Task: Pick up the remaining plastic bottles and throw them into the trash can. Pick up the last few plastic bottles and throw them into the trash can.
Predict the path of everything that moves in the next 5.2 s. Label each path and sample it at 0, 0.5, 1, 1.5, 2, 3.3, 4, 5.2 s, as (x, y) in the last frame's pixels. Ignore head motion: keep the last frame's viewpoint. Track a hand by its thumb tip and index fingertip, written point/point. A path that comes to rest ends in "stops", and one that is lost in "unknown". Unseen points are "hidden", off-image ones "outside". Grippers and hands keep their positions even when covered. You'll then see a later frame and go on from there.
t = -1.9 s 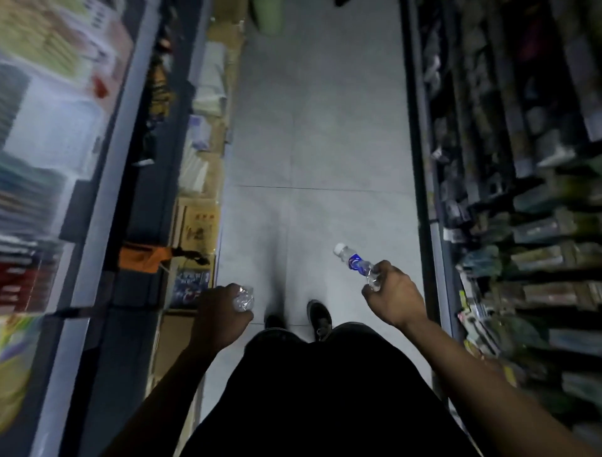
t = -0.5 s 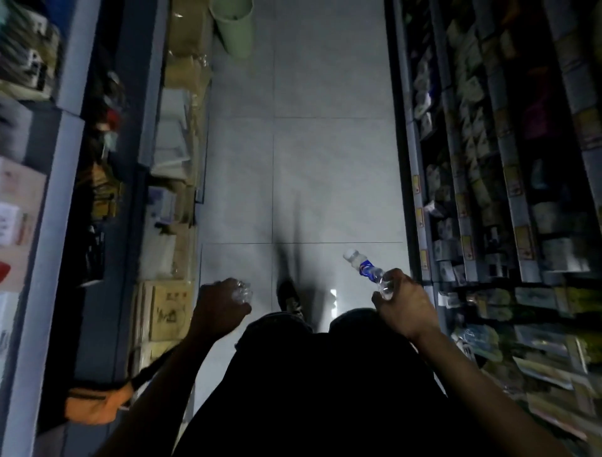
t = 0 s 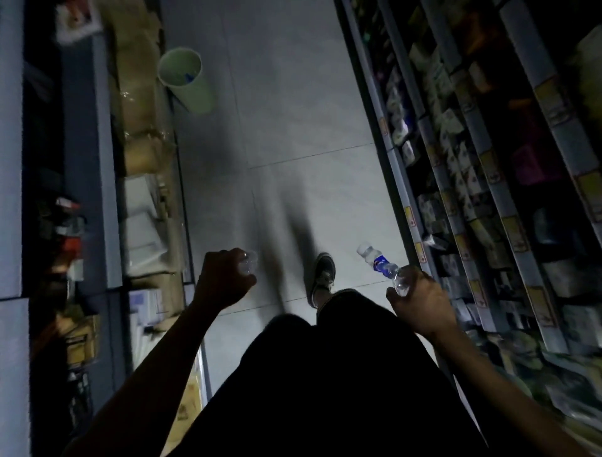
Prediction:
crushed bottle with blue label: (384, 266) (336, 139) (328, 63) outside outside (180, 70) (180, 70) hidden
crushed clear plastic bottle: (245, 264) (224, 227) (214, 107) (215, 48) (195, 57) (181, 92) (181, 92) hidden
left hand: (253, 275)/(244, 260) (230, 196)/(222, 189) (206, 35)/(200, 31) outside outside (185, 45)/(185, 58) outside outside
right hand: (390, 284)/(399, 272) (338, 126)/(344, 115) (317, 20)/(324, 14) outside outside (185, 22)/(200, 29) outside outside

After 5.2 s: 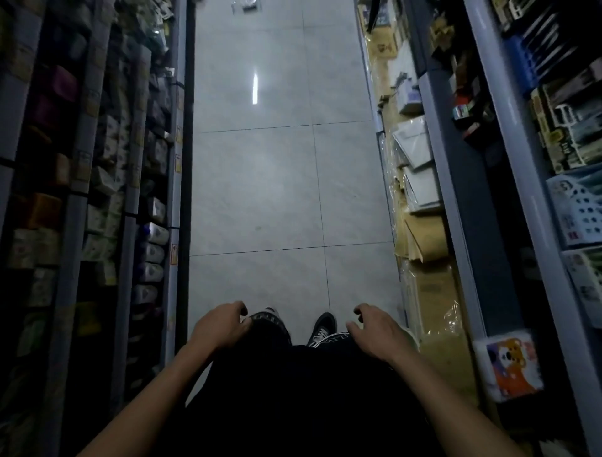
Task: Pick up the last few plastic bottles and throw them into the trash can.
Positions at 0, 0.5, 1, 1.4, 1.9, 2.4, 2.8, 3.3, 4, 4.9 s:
left hand: (250, 314)/(244, 308) (223, 248)/(220, 248) (229, 107)/(228, 113) (253, 38)/(250, 47) outside/(224, 1) outside outside outside outside outside
right hand: (347, 317)/(356, 306) (319, 197)/(327, 192) (339, 123)/(346, 127) (347, 38)/(353, 45) outside outside outside outside outside (250, 2)/(250, 1)

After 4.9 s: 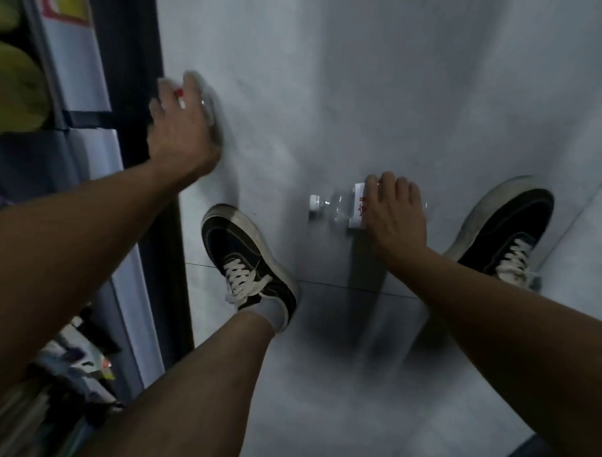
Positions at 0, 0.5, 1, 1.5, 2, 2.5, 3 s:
clear bottle with white cap and white label: (365, 206) (381, 234) hidden hidden hidden hidden hidden
crushed bottle with red cap and red label: (188, 102) (210, 173) hidden hidden hidden hidden hidden
left hand: (213, 147)/(195, 80) (220, 192)/(252, 119) unknown
right hand: (382, 217)/(382, 185) (385, 279)/(408, 213) unknown

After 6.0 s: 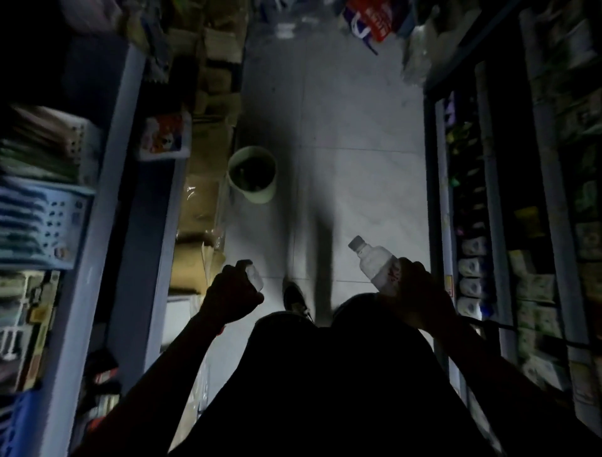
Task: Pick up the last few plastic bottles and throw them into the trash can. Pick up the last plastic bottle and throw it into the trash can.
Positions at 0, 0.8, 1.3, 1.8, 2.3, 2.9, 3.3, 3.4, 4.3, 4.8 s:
clear bottle with white cap and white label: (380, 267) (340, 141) (293, 143) (263, 169) (252, 170) (252, 170) (252, 170) (252, 170) hidden hidden
crushed bottle with red cap and red label: (250, 279) (249, 159) (235, 145) (246, 174) (244, 172) (244, 172) hidden hidden hidden hidden
left hand: (263, 299)/(251, 265) (263, 156)/(242, 127) (226, 126)/(229, 126) (243, 162)/(240, 166) (247, 166)/(244, 169) (264, 140)/(263, 147) (334, 184)/(332, 189) (361, 192)/(359, 196) (441, 217)/(437, 220) (467, 254)/(464, 254)
right hand: (373, 294)/(396, 273) (338, 141)/(354, 128) (279, 126)/(289, 132) (256, 157)/(262, 161) (273, 160)/(277, 161) (265, 97)/(265, 102) (298, 134)/(295, 139) (313, 141)/(309, 146) (345, 189)/(338, 193) (370, 306)/(360, 308)

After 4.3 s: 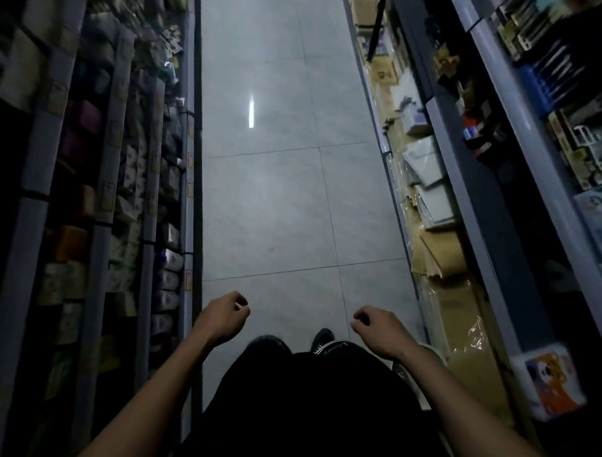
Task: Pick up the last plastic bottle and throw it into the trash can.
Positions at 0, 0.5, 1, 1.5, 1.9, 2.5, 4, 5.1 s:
left hand: (246, 305)/(247, 305) (217, 274)/(217, 275) (227, 134)/(227, 140) (251, 66)/(250, 74) (231, 35)/(230, 44) outside outside outside
right hand: (352, 319)/(354, 317) (315, 205)/(317, 208) (328, 137)/(332, 144) (336, 55)/(338, 64) outside outside outside outside

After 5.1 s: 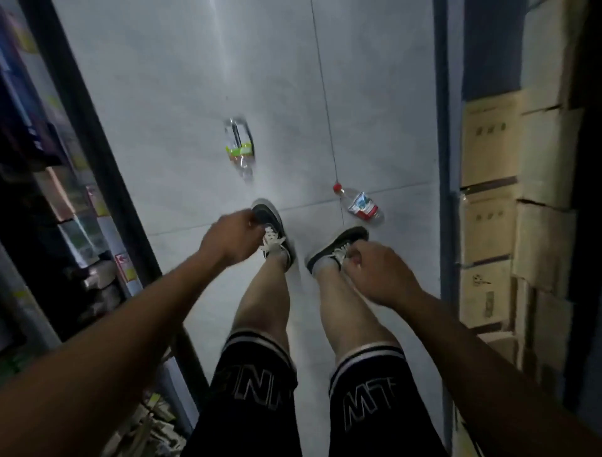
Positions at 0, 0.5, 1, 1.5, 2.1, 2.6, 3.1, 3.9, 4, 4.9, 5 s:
clear bottle with green and yellow label: (240, 148) (240, 148) (240, 148) (252, 150) (276, 205) (564, 374) outside outside outside outside outside
clear bottle with red cap and red-blue label: (359, 204) (354, 202) (320, 193) (306, 189) (343, 218) (545, 370) outside outside outside outside outside
left hand: (263, 225)/(261, 227) (314, 197)/(314, 199) (279, 176)/(278, 173) (258, 172)/(245, 157) (279, 231)/(262, 213) outside/(484, 357) outside outside outside outside outside
right hand: (347, 261)/(350, 258) (348, 219)/(363, 196) (315, 207)/(330, 185) (300, 203)/(316, 182) (338, 248)/(361, 220) outside outside outside outside outside outside

